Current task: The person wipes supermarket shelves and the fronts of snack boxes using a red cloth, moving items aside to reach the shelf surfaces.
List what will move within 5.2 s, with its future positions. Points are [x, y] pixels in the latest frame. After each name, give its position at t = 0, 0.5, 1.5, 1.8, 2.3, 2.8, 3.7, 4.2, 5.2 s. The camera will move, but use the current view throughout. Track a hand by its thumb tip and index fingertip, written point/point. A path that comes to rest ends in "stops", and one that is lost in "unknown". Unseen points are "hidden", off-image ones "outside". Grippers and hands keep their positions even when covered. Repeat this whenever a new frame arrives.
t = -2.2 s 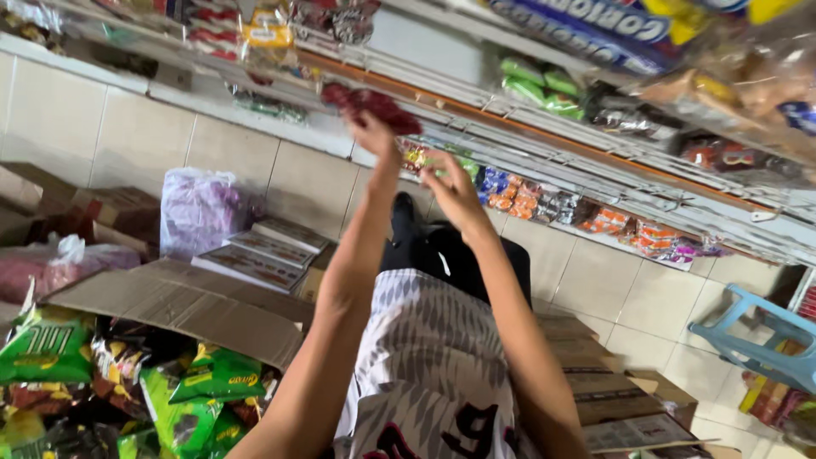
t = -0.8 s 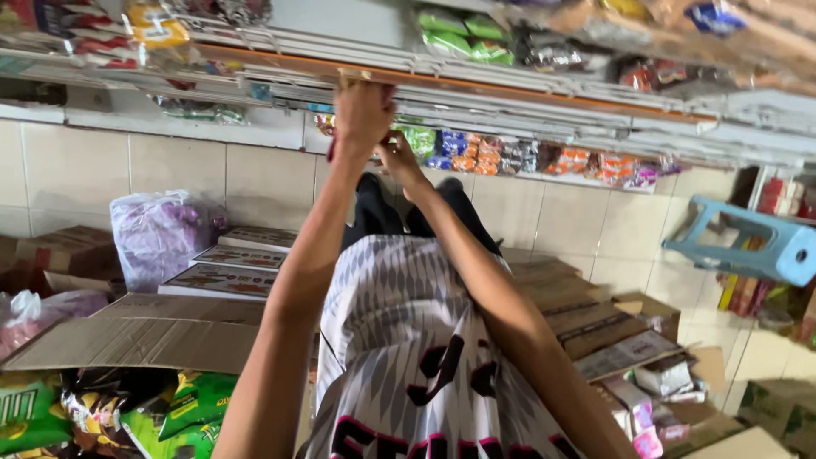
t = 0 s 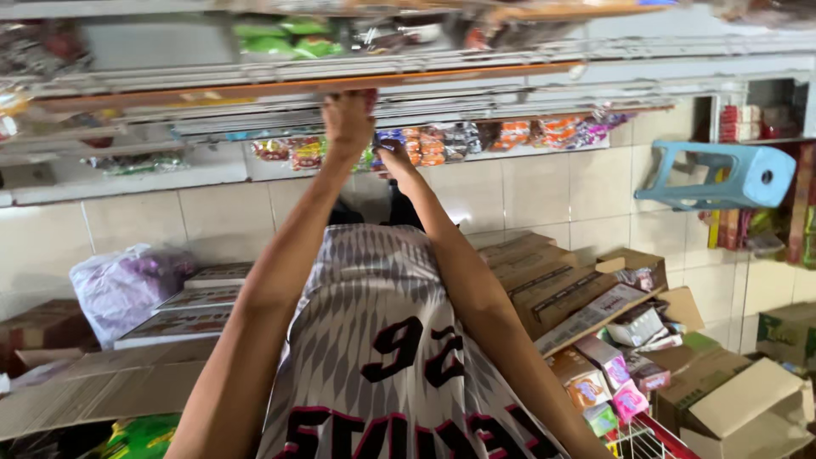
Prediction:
red checked cloth: [362, 101] [391, 111] [384, 109] [453, 96] [435, 102] [536, 98] [461, 126] [475, 149] [515, 147]
left hand: [369, 120]/[354, 89] [397, 118]/[383, 85] [385, 129]/[376, 88] [437, 120]/[446, 76] [428, 120]/[430, 81] [513, 113]/[530, 70] [459, 116]/[441, 102] [449, 128]/[451, 125] [495, 145]/[498, 143]
right hand: [365, 136]/[371, 129] [464, 120]/[455, 126] [488, 118]/[473, 121] [513, 122]/[498, 126] [527, 120]/[514, 123] [547, 116]/[537, 118] [474, 129]/[458, 125] [508, 141]/[486, 133] [538, 129]/[523, 123]

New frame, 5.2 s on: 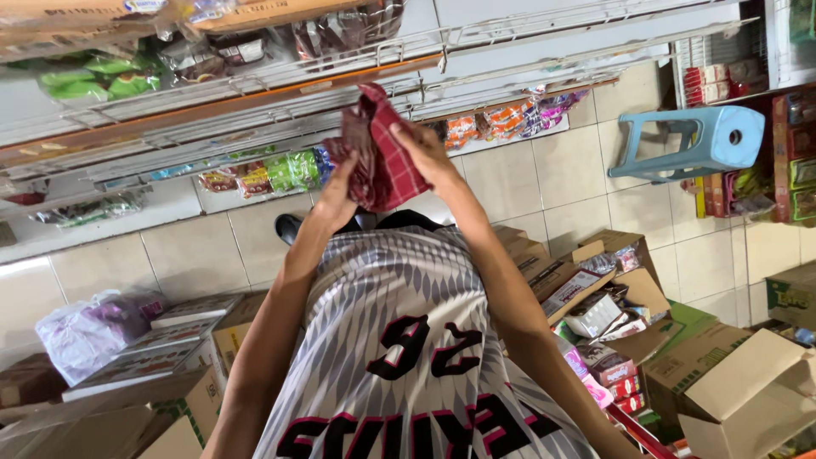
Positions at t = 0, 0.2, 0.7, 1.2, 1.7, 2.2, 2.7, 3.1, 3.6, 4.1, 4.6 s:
red checked cloth: [380, 153] [377, 138] [385, 150] [386, 150] [399, 156] [428, 193] [396, 184] [398, 170] [363, 91] [374, 86] [257, 130]
left hand: [354, 155]/[366, 151] [311, 159]/[334, 151] [328, 183]/[341, 176] [353, 175]/[358, 155] [393, 170]/[388, 143] [422, 199]/[419, 179] [401, 188]/[396, 166] [369, 146]/[386, 127] [292, 132]/[261, 97] [266, 144]/[253, 105] [220, 160]/[196, 118]
right hand: [393, 133]/[390, 126] [418, 128]/[408, 125] [420, 124]/[415, 115] [418, 133]/[416, 119] [442, 135]/[442, 117] [475, 141]/[470, 140] [446, 167]/[436, 163] [382, 194]/[399, 145] [349, 109]/[355, 67] [371, 107]/[363, 64] [250, 118]/[241, 95]

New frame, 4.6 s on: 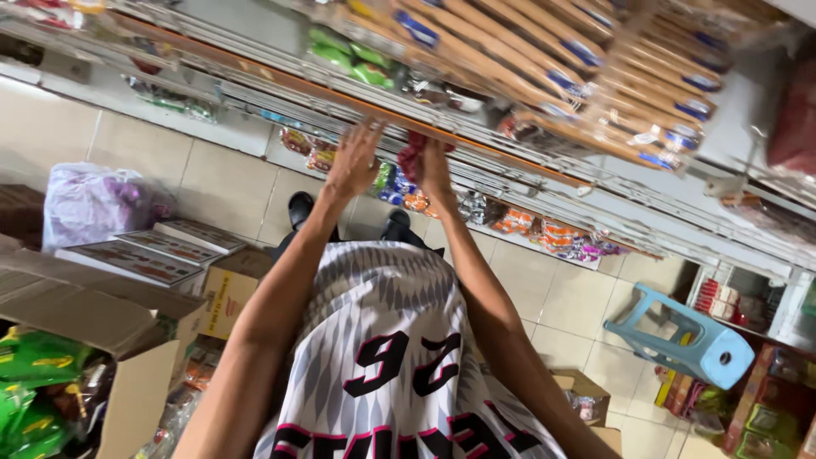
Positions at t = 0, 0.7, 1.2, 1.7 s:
red checked cloth: [418, 153] [298, 106] [280, 142] [204, 86]
left hand: [376, 161]/[385, 120] [285, 126]/[285, 81] [200, 103]/[196, 54] [188, 89]/[188, 51]
right hand: [421, 142]/[424, 119] [289, 119]/[295, 79] [286, 134]/[293, 120] [204, 73]/[219, 57]

